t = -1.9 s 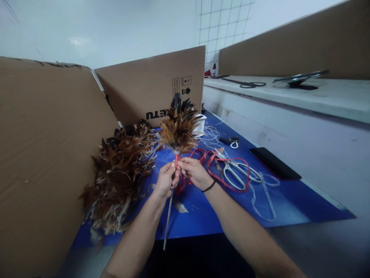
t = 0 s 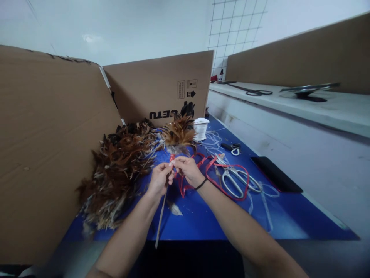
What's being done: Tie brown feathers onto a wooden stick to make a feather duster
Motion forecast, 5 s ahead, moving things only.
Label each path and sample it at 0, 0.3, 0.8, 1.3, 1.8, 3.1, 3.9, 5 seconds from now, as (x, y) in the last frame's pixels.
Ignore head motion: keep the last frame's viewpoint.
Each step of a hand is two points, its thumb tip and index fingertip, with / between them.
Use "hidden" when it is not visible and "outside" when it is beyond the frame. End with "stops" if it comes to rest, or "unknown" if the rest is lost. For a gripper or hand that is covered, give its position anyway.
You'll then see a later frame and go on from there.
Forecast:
red ribbon: (203, 164) (202, 164) (203, 163) (203, 163) (202, 162) (202, 163) (191, 167) (187, 165)
left hand: (175, 163)/(172, 169) (174, 163)/(175, 168) (176, 164)/(175, 170) (176, 163)/(175, 168) (176, 164)/(175, 168) (173, 163)/(171, 167) (169, 160)/(172, 161) (169, 161)/(171, 163)
right hand: (172, 162)/(173, 165) (173, 162)/(173, 166) (173, 160)/(176, 164) (173, 161)/(175, 164) (175, 162)/(175, 165) (173, 163)/(172, 164) (177, 163)/(177, 162) (192, 150)/(191, 148)

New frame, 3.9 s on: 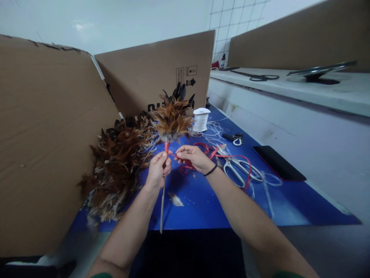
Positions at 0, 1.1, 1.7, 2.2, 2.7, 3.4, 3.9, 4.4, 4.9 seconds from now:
brown feather duster on wooden stick: (169, 134) (169, 135) (177, 138) (174, 136) (171, 136) (165, 135) (178, 138) (180, 140) (180, 141)
red ribbon: (192, 159) (188, 157) (187, 160) (184, 162) (188, 164) (188, 160) stops
left hand: (169, 153)/(172, 154) (169, 154)/(171, 156) (175, 157)/(177, 159) (172, 156)/(174, 158) (169, 156)/(171, 157) (165, 154)/(167, 155) (177, 156)/(179, 160) (179, 158)/(180, 163) (178, 158)/(181, 164)
right hand: (177, 155)/(177, 155) (192, 142)/(191, 140) (184, 144)/(183, 146) (181, 153)/(179, 147) (176, 162)/(176, 165) (183, 155)/(184, 157) (181, 144)/(183, 148) (181, 146)/(186, 151) (180, 147)/(185, 153)

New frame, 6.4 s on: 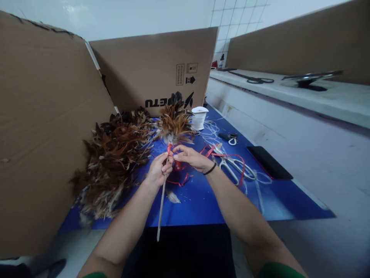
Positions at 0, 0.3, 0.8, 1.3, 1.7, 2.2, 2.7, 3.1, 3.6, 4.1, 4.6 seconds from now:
red ribbon: (182, 165) (184, 161) (188, 156) (191, 158) (183, 169) (185, 167) (191, 168) (192, 167) (191, 164) (190, 166) (188, 164)
right hand: (174, 158)/(172, 154) (178, 156)/(179, 157) (185, 154)/(186, 153) (194, 148)/(192, 148) (171, 155)/(171, 150) (173, 152)/(172, 154) (174, 150)/(175, 153) (175, 150)/(176, 154) (177, 149)/(182, 155) (174, 148)/(177, 154) (174, 149)/(178, 154)

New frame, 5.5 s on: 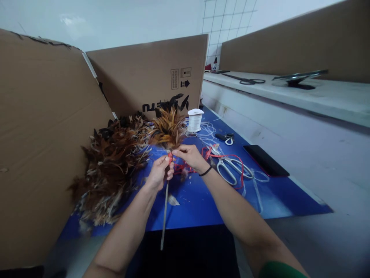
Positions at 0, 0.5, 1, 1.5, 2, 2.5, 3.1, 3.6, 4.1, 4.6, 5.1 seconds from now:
brown feather duster on wooden stick: (169, 143) (166, 145) (165, 144) (163, 144) (160, 145) (159, 144) (164, 145) (165, 145) (171, 145) (172, 145) (169, 145)
red ribbon: (185, 168) (183, 167) (186, 164) (186, 166) (188, 157) (194, 155) (202, 158) (202, 159) (205, 158) (205, 158) (202, 156)
left hand: (172, 156)/(174, 159) (169, 153)/(168, 162) (167, 153)/(167, 161) (166, 152)/(166, 160) (163, 150)/(163, 159) (161, 150)/(162, 158) (166, 152)/(166, 161) (166, 155)/(168, 162) (173, 158)/(174, 163) (174, 159)/(173, 165) (170, 155)/(169, 162)
right hand: (173, 152)/(174, 156) (170, 155)/(172, 159) (176, 150)/(177, 155) (176, 149)/(178, 153) (186, 143)/(189, 147) (207, 141)/(206, 144) (169, 156)/(172, 157) (170, 155)/(173, 157) (171, 153)/(173, 156) (173, 154)/(177, 159) (177, 155)/(176, 153)

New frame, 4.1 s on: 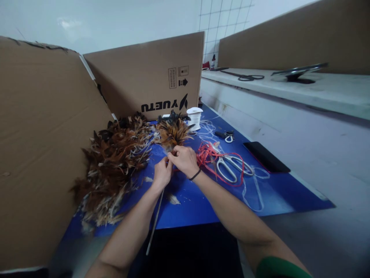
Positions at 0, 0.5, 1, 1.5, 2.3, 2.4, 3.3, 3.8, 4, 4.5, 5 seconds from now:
brown feather duster on wooden stick: (171, 144) (171, 144) (168, 145) (166, 145) (172, 147) (173, 146) (169, 143) (170, 144) (170, 144) (169, 145) (163, 144)
left hand: (172, 158)/(174, 162) (173, 159)/(173, 164) (169, 155)/(169, 161) (167, 152)/(166, 160) (168, 156)/(173, 162) (170, 157)/(174, 164) (167, 152)/(169, 157) (168, 153)/(168, 159) (169, 154)/(168, 160) (169, 154)/(171, 159) (165, 151)/(165, 158)
right hand: (170, 153)/(172, 155) (173, 154)/(176, 158) (176, 154)/(175, 153) (171, 154)/(173, 154) (172, 157)/(173, 160) (173, 157)/(174, 160) (170, 153)/(171, 155) (169, 153)/(172, 153) (169, 154)/(172, 154) (170, 154)/(174, 157) (170, 153)/(177, 148)

